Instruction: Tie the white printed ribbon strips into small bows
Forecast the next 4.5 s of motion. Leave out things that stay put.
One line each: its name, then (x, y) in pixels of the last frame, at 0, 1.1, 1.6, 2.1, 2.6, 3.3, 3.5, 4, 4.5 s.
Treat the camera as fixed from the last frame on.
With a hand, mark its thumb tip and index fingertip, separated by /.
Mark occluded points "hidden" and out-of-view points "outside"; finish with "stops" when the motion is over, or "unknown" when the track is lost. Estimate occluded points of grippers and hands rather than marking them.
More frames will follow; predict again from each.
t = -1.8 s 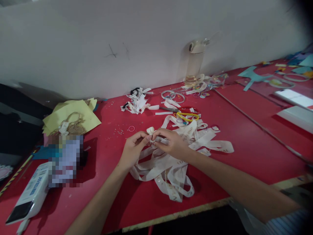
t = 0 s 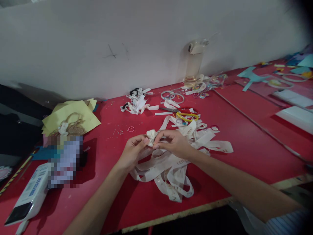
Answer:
left hand: (148, 139)/(148, 146) (148, 140)/(145, 146) (148, 142)/(144, 146) (153, 144)/(147, 147) (153, 144)/(147, 149) (150, 138)/(149, 137) (151, 139)/(149, 137) (148, 135)/(150, 138) (149, 138)/(146, 143)
right hand: (153, 147)/(155, 145) (153, 147)/(154, 146) (153, 146)/(155, 147) (156, 137)/(154, 132) (155, 139)/(154, 138) (155, 137)/(153, 140) (154, 139)/(154, 139) stops

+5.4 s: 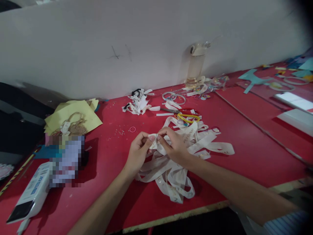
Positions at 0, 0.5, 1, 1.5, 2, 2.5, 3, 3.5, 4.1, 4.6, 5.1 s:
left hand: (154, 137)/(152, 142) (153, 137)/(150, 143) (155, 139)/(154, 138) (157, 141)/(154, 137) (157, 143)/(156, 138) (155, 140)/(153, 140) (152, 138)/(150, 141) (149, 138)/(149, 142) (154, 139)/(152, 138) (151, 138)/(150, 140) (150, 139)/(149, 140)
right hand: (158, 137)/(158, 138) (160, 139)/(160, 140) (159, 140)/(159, 143) (157, 142)/(156, 143) (156, 146)/(154, 147) (158, 143)/(155, 145) (158, 140)/(156, 141) (158, 139)/(153, 139) (158, 140)/(154, 139) (158, 139)/(155, 140) (158, 138)/(158, 142)

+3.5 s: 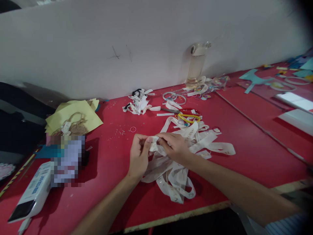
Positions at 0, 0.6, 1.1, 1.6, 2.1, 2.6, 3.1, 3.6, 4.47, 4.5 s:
white printed ribbon bow: (155, 142) (156, 142) (154, 141) (154, 141) (154, 140) (156, 139) (156, 139) (155, 137) (148, 135) (148, 135)
left hand: (150, 138)/(149, 142) (154, 139)/(152, 138) (151, 138)/(150, 140) (150, 139)/(149, 140) (151, 137)/(150, 138) (155, 140)/(155, 139) (154, 138)/(154, 142) (156, 140)/(153, 143) (149, 137)/(148, 140) (149, 137)/(148, 140)
right hand: (159, 139)/(154, 139) (159, 140)/(155, 139) (158, 139)/(156, 140) (158, 139)/(158, 142) (159, 137)/(157, 140) (161, 136)/(158, 137) (160, 136)/(158, 137) (159, 137)/(156, 138) (154, 144)/(154, 141) (154, 144)/(154, 141)

